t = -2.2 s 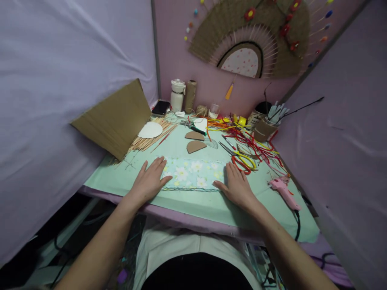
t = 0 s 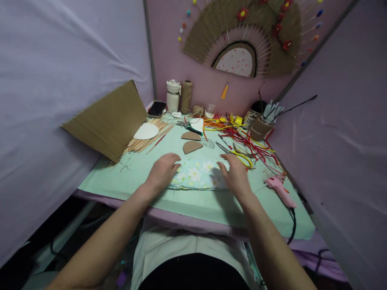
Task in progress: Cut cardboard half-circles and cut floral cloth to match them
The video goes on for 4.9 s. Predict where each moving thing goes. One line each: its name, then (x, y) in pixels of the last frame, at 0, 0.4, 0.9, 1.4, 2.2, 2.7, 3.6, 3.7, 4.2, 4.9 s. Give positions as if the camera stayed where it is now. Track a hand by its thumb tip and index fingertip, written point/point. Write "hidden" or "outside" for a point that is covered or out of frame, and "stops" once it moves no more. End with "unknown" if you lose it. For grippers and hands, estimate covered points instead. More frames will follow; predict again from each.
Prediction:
light blue floral cloth: (198, 176) (206, 175) stops
brown cardboard half-circle: (192, 147) (192, 147) (192, 147) (192, 147) (192, 147) (192, 147) (188, 157) (188, 158) (185, 165) (182, 170)
red and yellow scissors: (238, 158) (238, 158) (238, 158) (238, 158) (235, 155) (248, 152) (235, 152) (234, 152) (234, 155) (237, 157)
left hand: (180, 163)/(182, 160) (184, 181)/(180, 165) (184, 180)/(176, 162) (187, 176)/(179, 159) unknown
right hand: (218, 162)/(217, 156) (187, 179)/(187, 164) (185, 179)/(188, 164) (186, 179)/(190, 163) (242, 165)/(240, 161) (253, 155)/(257, 152) (236, 157)/(238, 155) (235, 158)/(236, 156) (239, 159)/(240, 156) (192, 171)/(191, 159)

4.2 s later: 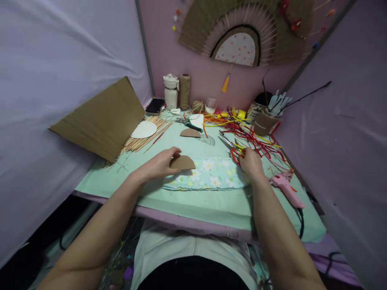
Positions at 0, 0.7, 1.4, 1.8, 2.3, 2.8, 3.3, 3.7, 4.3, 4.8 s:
light blue floral cloth: (207, 174) (207, 174) (207, 174) (207, 174) (207, 174) (207, 174) (193, 175) (199, 175) (202, 174) (202, 174)
brown cardboard half-circle: (183, 164) (177, 169) (178, 173) (179, 175) (179, 175) (179, 174) (211, 164) (220, 166) (178, 172) (182, 173)
left hand: (180, 169)/(182, 154) (164, 181)/(169, 175) (159, 189)/(168, 188) (159, 189)/(169, 187) (158, 189)/(168, 187) (156, 188)/(167, 187) (177, 164)/(179, 157) (177, 163)/(181, 161) (169, 161)/(173, 155) (170, 155)/(171, 149)
right hand: (241, 156)/(242, 152) (189, 170)/(188, 157) (184, 180)/(181, 162) (185, 182)/(181, 164) (184, 182)/(181, 165) (184, 181)/(182, 164) (212, 171)/(217, 159) (220, 174)/(225, 163) (183, 180)/(181, 164) (219, 163)/(221, 151)

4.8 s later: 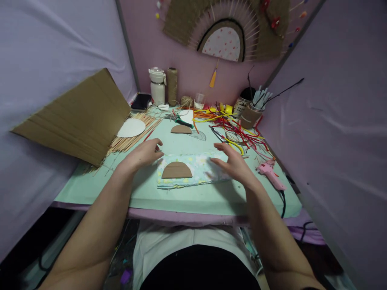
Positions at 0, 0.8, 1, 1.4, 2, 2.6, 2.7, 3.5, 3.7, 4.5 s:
red and yellow scissors: (232, 145) (233, 146) (249, 158) (231, 227) (213, 224) (211, 221) (211, 220) (211, 222) (211, 220) (209, 208)
left hand: (162, 154)/(163, 146) (167, 157)/(171, 156) (182, 183)/(188, 181) (193, 184)/(195, 183) stops
right hand: (212, 158)/(213, 145) (235, 151)/(239, 148) (246, 164)/(246, 163) (225, 220)/(223, 235) (205, 212)/(205, 225) (203, 208)/(202, 221) (202, 207)/(202, 220) (204, 208)/(203, 222) (203, 206)/(201, 220) (201, 193)/(201, 208)

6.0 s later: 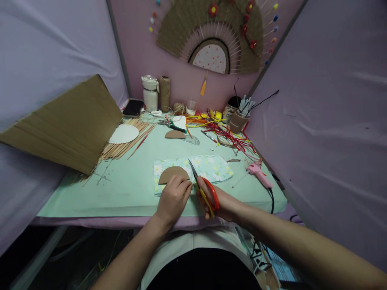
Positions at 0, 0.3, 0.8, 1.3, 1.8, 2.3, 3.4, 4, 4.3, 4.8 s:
brown cardboard half-circle: (173, 174) (172, 174) (172, 173) (171, 174) (169, 174) (169, 172) (169, 173) (181, 171) (183, 172) (172, 143)
red and yellow scissors: (205, 190) (203, 190) (202, 184) (200, 181) (200, 180) (207, 187) (199, 176) (221, 164) (212, 154) (214, 149)
left hand: (191, 184)/(193, 185) (191, 184)/(193, 186) (191, 184)/(193, 185) (190, 184)/(192, 185) (188, 183)/(189, 185) (181, 178)/(182, 180) (184, 180)/(186, 182) (175, 176)/(173, 169) (174, 175)/(170, 172) (169, 137)/(161, 133)
right hand: (196, 175)/(196, 193) (194, 177)/(198, 194) (193, 170)/(195, 188) (190, 169)/(194, 184) (191, 170)/(198, 186) (198, 172)/(200, 194) (189, 164)/(198, 181) (210, 167)/(220, 170) (199, 156)/(207, 160) (204, 150)/(209, 152)

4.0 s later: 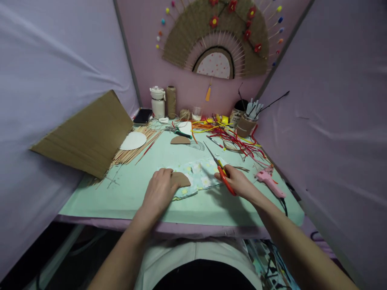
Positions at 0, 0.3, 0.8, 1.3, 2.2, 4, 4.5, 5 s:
light blue floral cloth: (193, 177) (194, 180) (186, 180) (187, 179) (183, 162) (191, 173) (186, 165) (185, 159)
brown cardboard half-circle: (180, 179) (183, 179) (175, 151) stops
red and yellow scissors: (222, 172) (211, 161) (216, 156) (212, 161) (228, 166) stops
left hand: (178, 182)/(177, 176) (177, 181)/(173, 178) (174, 144)/(166, 140) (182, 163)/(179, 162) (181, 149)/(183, 150) (194, 172)/(195, 171) (188, 154)/(189, 150) (189, 160)/(192, 151)
right hand: (213, 174)/(224, 177) (202, 162)/(211, 167) (208, 156)/(214, 159) (212, 161)/(215, 160) (182, 157)/(182, 148) (206, 141)/(207, 144) (200, 143)/(199, 146) (201, 143)/(203, 143)

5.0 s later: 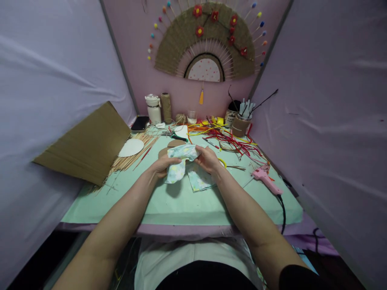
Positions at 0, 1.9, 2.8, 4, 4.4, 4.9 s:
red and yellow scissors: (221, 163) (211, 167) (221, 190) (217, 199) (217, 199) (216, 202)
right hand: (194, 146)/(196, 145) (203, 168)/(203, 174) (210, 186)/(219, 195) (205, 193)/(214, 201) (205, 193)/(214, 203) (202, 196)/(213, 204)

